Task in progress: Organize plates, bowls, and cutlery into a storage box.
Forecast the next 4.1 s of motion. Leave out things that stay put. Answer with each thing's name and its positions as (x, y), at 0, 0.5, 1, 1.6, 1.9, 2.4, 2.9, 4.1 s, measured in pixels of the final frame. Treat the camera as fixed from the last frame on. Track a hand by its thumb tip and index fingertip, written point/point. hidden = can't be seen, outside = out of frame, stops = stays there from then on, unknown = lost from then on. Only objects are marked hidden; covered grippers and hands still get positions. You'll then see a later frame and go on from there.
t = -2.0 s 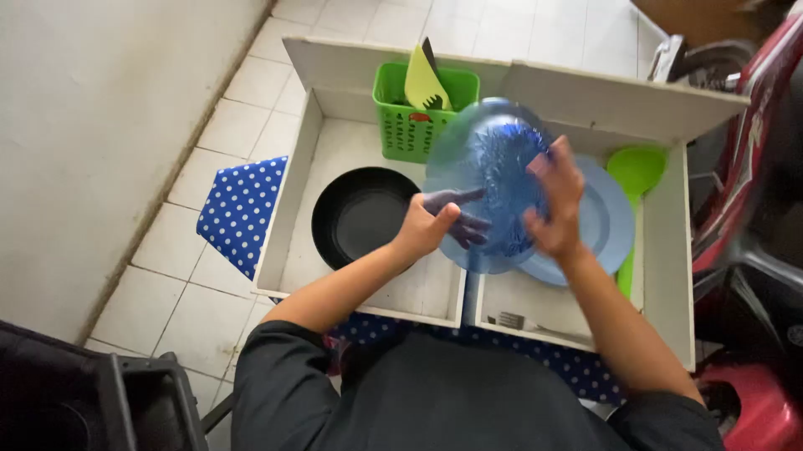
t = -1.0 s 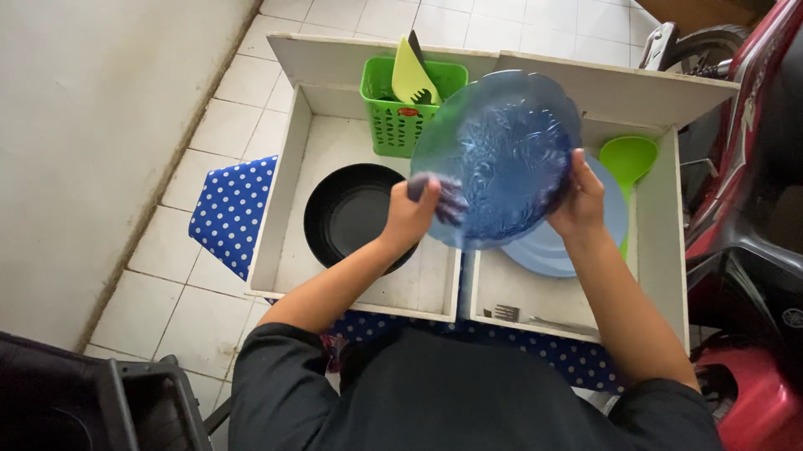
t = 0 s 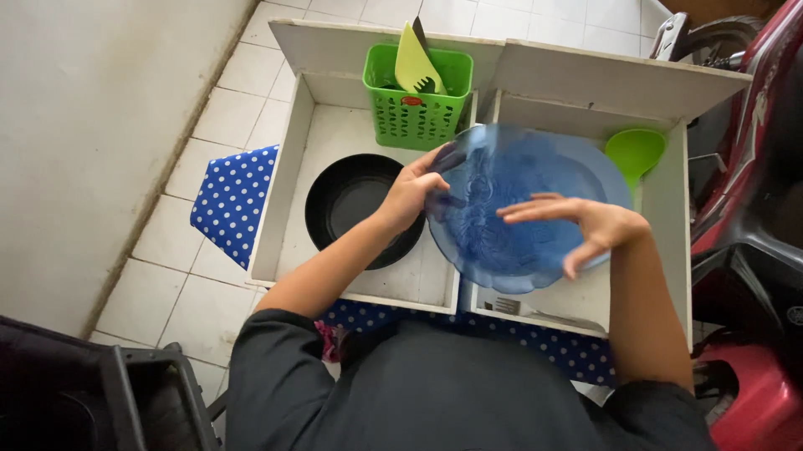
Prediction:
translucent blue glass plate: (514, 209) (525, 204) (569, 222) (560, 198) (566, 208) stops
black bowl: (365, 210) (365, 210) (365, 210) (404, 177) (485, 164) (510, 159) (534, 177) (529, 184)
left hand: (442, 195)/(449, 147) (467, 194)/(466, 144) (379, 170)/(375, 127) (368, 131)/(373, 122) (420, 134)/(430, 124) (476, 233)/(476, 197) (493, 238)/(487, 229) (492, 235)/(471, 222)
right hand: (565, 285)/(503, 219) (551, 181)/(561, 142) (598, 188)/(596, 158) (584, 177)/(604, 152) (580, 147)/(571, 121) (578, 157)/(562, 144) (624, 194)/(637, 127) (609, 211)/(565, 215)

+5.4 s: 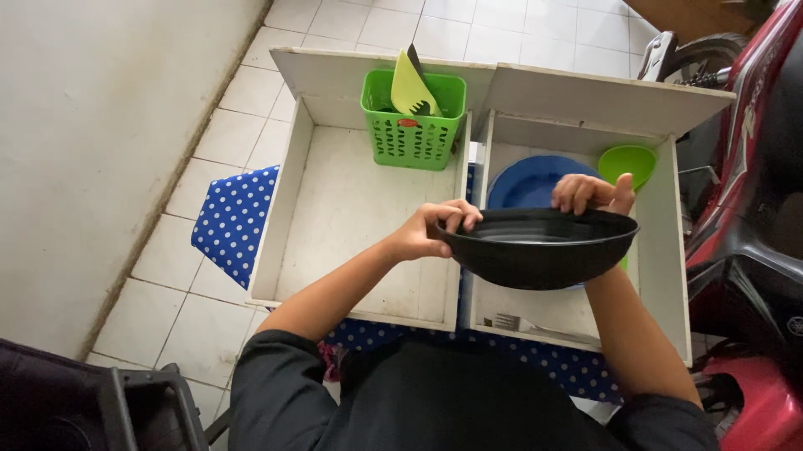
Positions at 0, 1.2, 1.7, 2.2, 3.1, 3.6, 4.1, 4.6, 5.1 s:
black bowl: (537, 246) (492, 182) (509, 218) (482, 171) (544, 234) (540, 223) (483, 206) (416, 211) (382, 211)
left hand: (451, 260)/(445, 241) (446, 179)/(437, 147) (479, 223)/(469, 161) (438, 172)/(426, 129) (461, 207)/(478, 182) (469, 244)/(456, 218) (446, 193)/(450, 157) (365, 207)/(386, 197) (347, 194)/(354, 189)
right hand: (633, 179)/(578, 219) (527, 229)/(539, 233) (483, 219)/(482, 189) (485, 246)/(474, 233) (669, 190)/(621, 227) (628, 190)/(584, 218) (519, 268)/(533, 252) (528, 188)/(541, 166) (554, 202)/(588, 168)

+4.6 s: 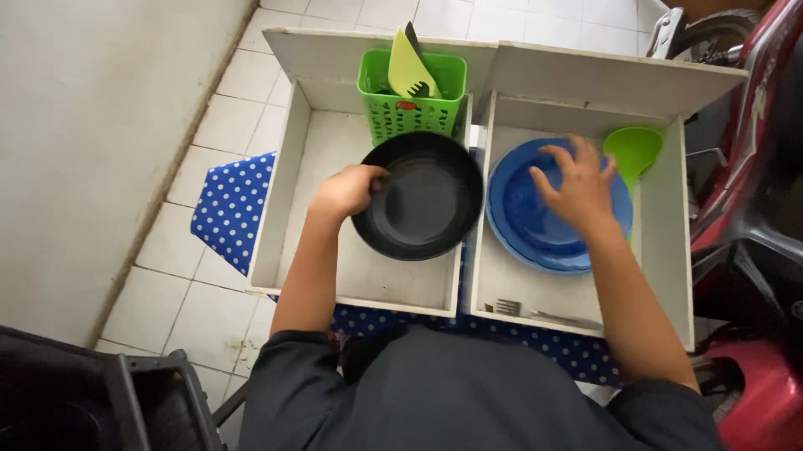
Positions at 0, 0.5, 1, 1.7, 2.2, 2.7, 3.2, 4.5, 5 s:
translucent blue glass plate: (560, 204) (558, 208) (556, 203) (568, 190) (596, 155) (489, 168) (492, 172) (486, 204) (487, 203)
black bowl: (417, 195) (383, 196) (387, 202) (385, 208) stops
left hand: (365, 193)/(386, 182) (346, 179)/(354, 174) (427, 212)/(426, 164) (400, 210)/(409, 152) (431, 188)/(424, 145) (453, 251)/(467, 201) (448, 231)/(458, 221) (437, 182)/(448, 164) (442, 184)/(448, 161)
right hand: (531, 171)/(545, 148) (559, 185)/(594, 149) (568, 169)/(599, 150) (593, 153)/(632, 141) (645, 130)/(675, 134) (559, 151)/(562, 150) (539, 164)/(548, 147) (453, 228)/(437, 190) (473, 199)/(481, 155)

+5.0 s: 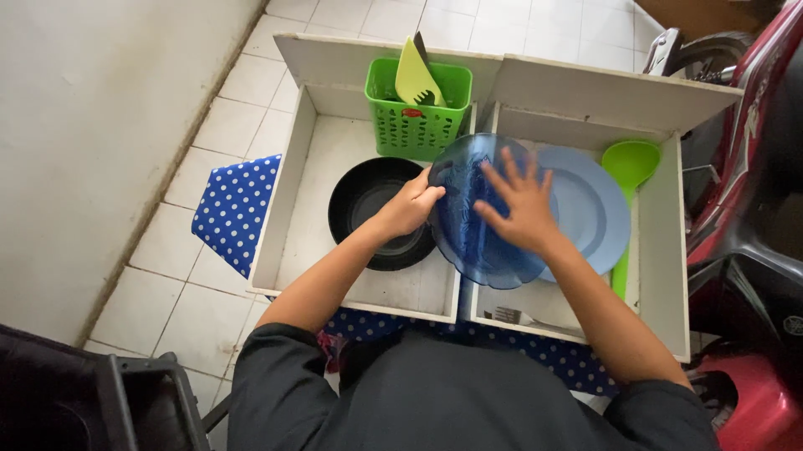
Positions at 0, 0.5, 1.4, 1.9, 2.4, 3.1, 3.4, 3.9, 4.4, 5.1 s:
translucent blue glass plate: (492, 210) (486, 212) (478, 205) (511, 208) (501, 173) (493, 200) (493, 160) (494, 199) (488, 166) (505, 183)
left hand: (445, 191)/(452, 169) (431, 187)/(429, 182) (479, 271)/(506, 263) (493, 260)/(513, 250) (423, 170)/(435, 150) (452, 174)/(450, 186) (444, 171)/(456, 168) (453, 185)/(460, 188) (424, 158)/(451, 171) (429, 146)/(442, 169)
right hand: (476, 207)/(484, 164) (469, 236)/(473, 238) (526, 212)/(524, 226) (604, 221)/(562, 179) (573, 171)/(563, 154) (564, 158)/(553, 173) (583, 160)/(554, 154) (564, 157)/(548, 176) (571, 174)/(549, 173) (607, 149)/(566, 158)

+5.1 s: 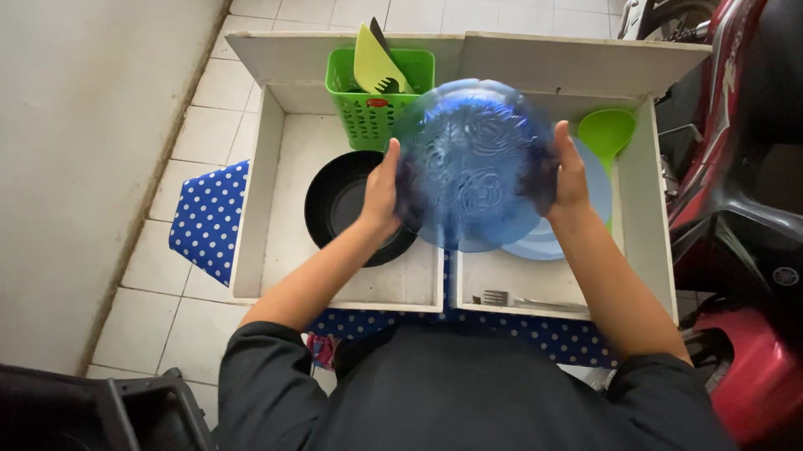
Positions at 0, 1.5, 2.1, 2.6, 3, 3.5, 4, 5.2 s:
translucent blue glass plate: (473, 165) (382, 221) (350, 213) (339, 197) stops
light blue plastic plate: (542, 193) (542, 193) (542, 193) (542, 193) (542, 193) (542, 193) (532, 191) (564, 131)
left hand: (393, 135)/(410, 157) (346, 258)/(341, 255) (366, 256)/(365, 246) (363, 278)/(357, 227) (459, 228)/(455, 189) (470, 205)/(474, 179) (470, 203)/(473, 180) (456, 165)/(430, 122)
right hand: (571, 120)/(532, 134) (505, 155)/(523, 109) (492, 180)/(493, 170) (473, 211)/(475, 194) (463, 229)/(494, 210) (466, 230)/(496, 214) (469, 226)/(495, 211) (678, 124)/(645, 96)

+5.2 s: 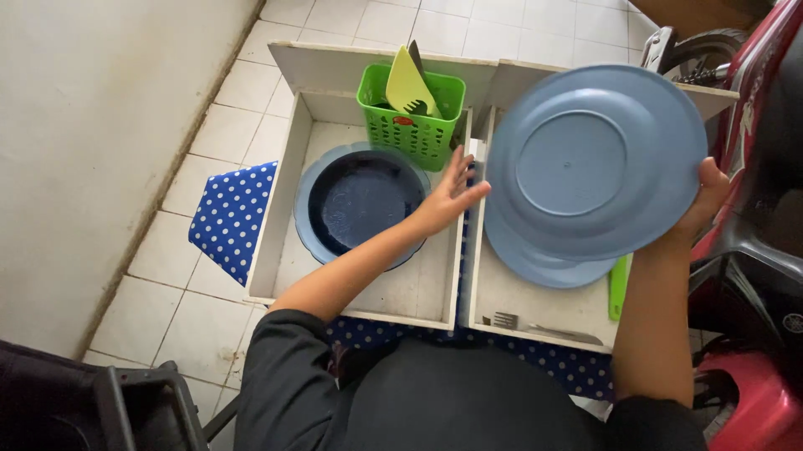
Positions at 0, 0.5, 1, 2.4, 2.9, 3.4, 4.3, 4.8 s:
light blue plastic plate: (593, 163) (529, 171) (528, 206) (512, 181) (498, 132) (500, 158) (509, 151) (505, 204)
left hand: (485, 188)/(461, 143) (485, 222)/(495, 201) (512, 261)/(501, 274) (438, 175)/(458, 178) (439, 171)/(435, 207) (464, 200)/(456, 211) (478, 188)/(456, 221) (469, 181)/(456, 197)
right hand: (710, 167)/(677, 136) (615, 151)/(607, 138) (543, 202)/(549, 142) (568, 166)/(584, 134) (573, 186)/(578, 132) (476, 257)/(478, 235) (580, 165)/(587, 136) (580, 157)/(577, 150)

